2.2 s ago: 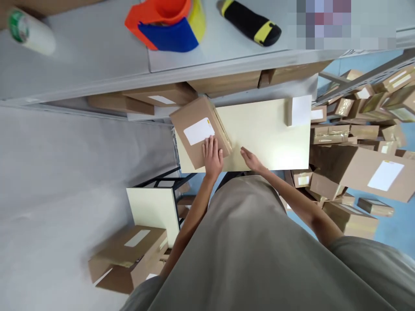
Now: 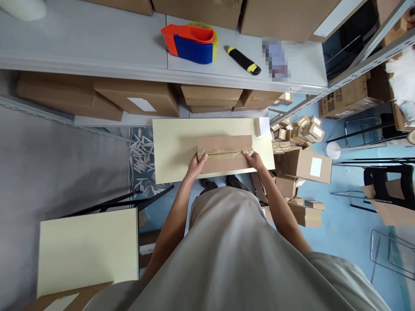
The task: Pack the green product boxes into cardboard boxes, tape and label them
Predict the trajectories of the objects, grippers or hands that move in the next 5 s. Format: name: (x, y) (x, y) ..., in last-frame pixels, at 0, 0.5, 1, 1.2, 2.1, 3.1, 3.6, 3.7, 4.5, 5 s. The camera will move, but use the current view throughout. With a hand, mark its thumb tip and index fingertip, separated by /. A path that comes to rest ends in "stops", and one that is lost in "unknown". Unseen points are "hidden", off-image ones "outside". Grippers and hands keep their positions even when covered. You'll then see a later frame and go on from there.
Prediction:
taped cardboard box: (224, 154) (225, 138) stops
left hand: (206, 154)/(206, 152) (206, 157)/(199, 150) (194, 159)/(189, 145) (203, 145)/(197, 135) (254, 136)/(253, 128) (259, 140)/(258, 131) (259, 134)/(259, 129) (259, 135)/(259, 130) (259, 134)/(256, 129) (262, 130)/(260, 123)
right hand: (242, 150)/(243, 152) (244, 152)/(245, 148) (260, 142)/(255, 136) (265, 124)/(261, 119) (265, 119)/(260, 121) (271, 126)/(266, 126) (264, 133)/(260, 130) (263, 133)/(259, 131) (265, 129)/(261, 131) (273, 108)/(267, 108)

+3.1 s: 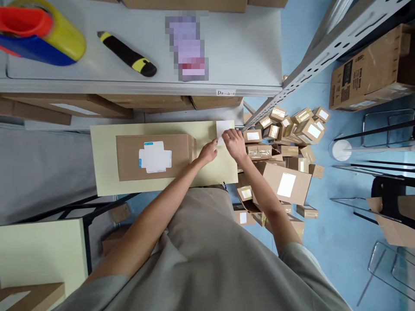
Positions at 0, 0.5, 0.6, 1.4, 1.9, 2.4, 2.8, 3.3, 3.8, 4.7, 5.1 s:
white shipping label: (224, 132) (225, 130) (226, 131) (225, 129) (224, 125) (222, 118) (222, 117) (233, 110) (223, 140) (96, 184) (19, 210)
left hand: (216, 151)/(219, 140) (218, 144)/(220, 137) (218, 144)/(221, 137) (220, 143)/(218, 136) (220, 139)/(221, 129) (221, 142)/(222, 130) (218, 141)/(221, 131) (220, 140)/(223, 131) (211, 146)/(211, 150) (64, 214)/(88, 208) (20, 220)/(47, 215)
right hand: (225, 138)/(220, 137) (222, 143)/(220, 138) (223, 142)/(220, 140) (225, 138)/(221, 140) (228, 113)/(224, 112) (226, 107)/(222, 104) (225, 102)/(225, 104) (245, 98)/(242, 103) (242, 134)/(240, 141) (108, 166)/(132, 164) (8, 230)/(17, 224)

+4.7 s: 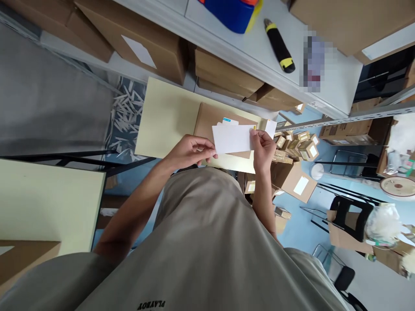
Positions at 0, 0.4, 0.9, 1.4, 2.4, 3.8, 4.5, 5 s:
white shipping label: (233, 138) (179, 139) (190, 133) (221, 147) (228, 136) stops
left hand: (220, 154)/(215, 156) (179, 149)/(182, 152) (134, 130)/(136, 131) unknown
right hand: (256, 127)/(248, 132) (182, 154)/(180, 151) (208, 145)/(208, 150) (231, 151)/(230, 156) (241, 142)/(237, 147) unknown

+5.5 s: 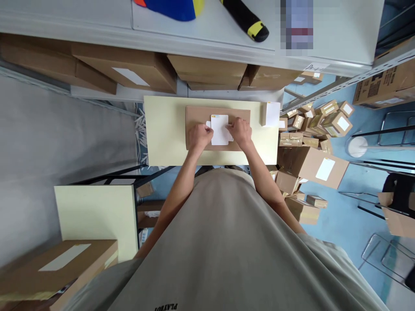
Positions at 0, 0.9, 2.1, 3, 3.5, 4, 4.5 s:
taped cardboard box: (218, 129) (218, 129) (222, 151) (272, 201) (293, 200) (296, 208) (296, 208)
white shipping label: (220, 130) (219, 127) (234, 134) (285, 194) (293, 204) (301, 213) (301, 213)
left hand: (210, 131)/(212, 132) (206, 128)/(207, 130) (188, 140)/(193, 140) unknown
right hand: (230, 124)/(231, 125) (207, 147)/(206, 131) (256, 171)/(255, 161) (311, 233)/(306, 229) (328, 214)/(333, 213) (296, 218)/(294, 212) (241, 231)/(237, 222)

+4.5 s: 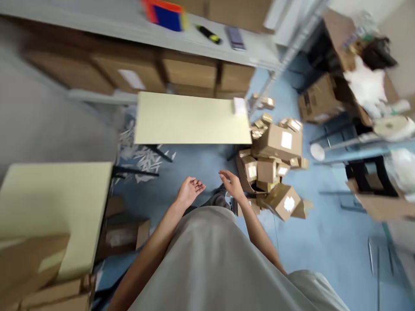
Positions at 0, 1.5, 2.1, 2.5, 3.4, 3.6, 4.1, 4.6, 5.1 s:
left hand: (196, 178)/(192, 182) outside outside outside outside outside outside outside outside
right hand: (220, 175)/(217, 172) outside outside outside outside outside outside outside outside

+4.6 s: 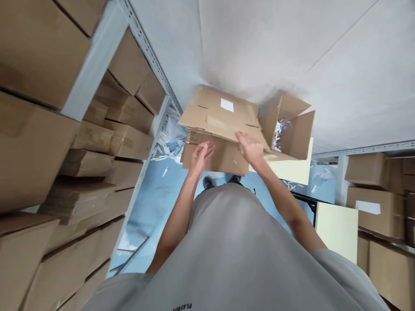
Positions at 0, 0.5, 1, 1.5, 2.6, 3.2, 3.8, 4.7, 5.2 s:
bunch of flattened cardboard boxes: (222, 117) (221, 128) (223, 122) (222, 122) (225, 114) (222, 126) (227, 109) (222, 128) (224, 119)
left hand: (206, 146)/(204, 146) (203, 165)/(201, 166) (202, 155)/(199, 155) (200, 158)/(197, 161) unknown
right hand: (241, 143)/(235, 133) (235, 157)/(228, 149) (234, 161)/(232, 148) (237, 148)/(234, 138) (241, 142)/(238, 126) (229, 159)/(227, 147) (247, 136)/(246, 118) (229, 160)/(227, 147) (237, 146)/(237, 132)

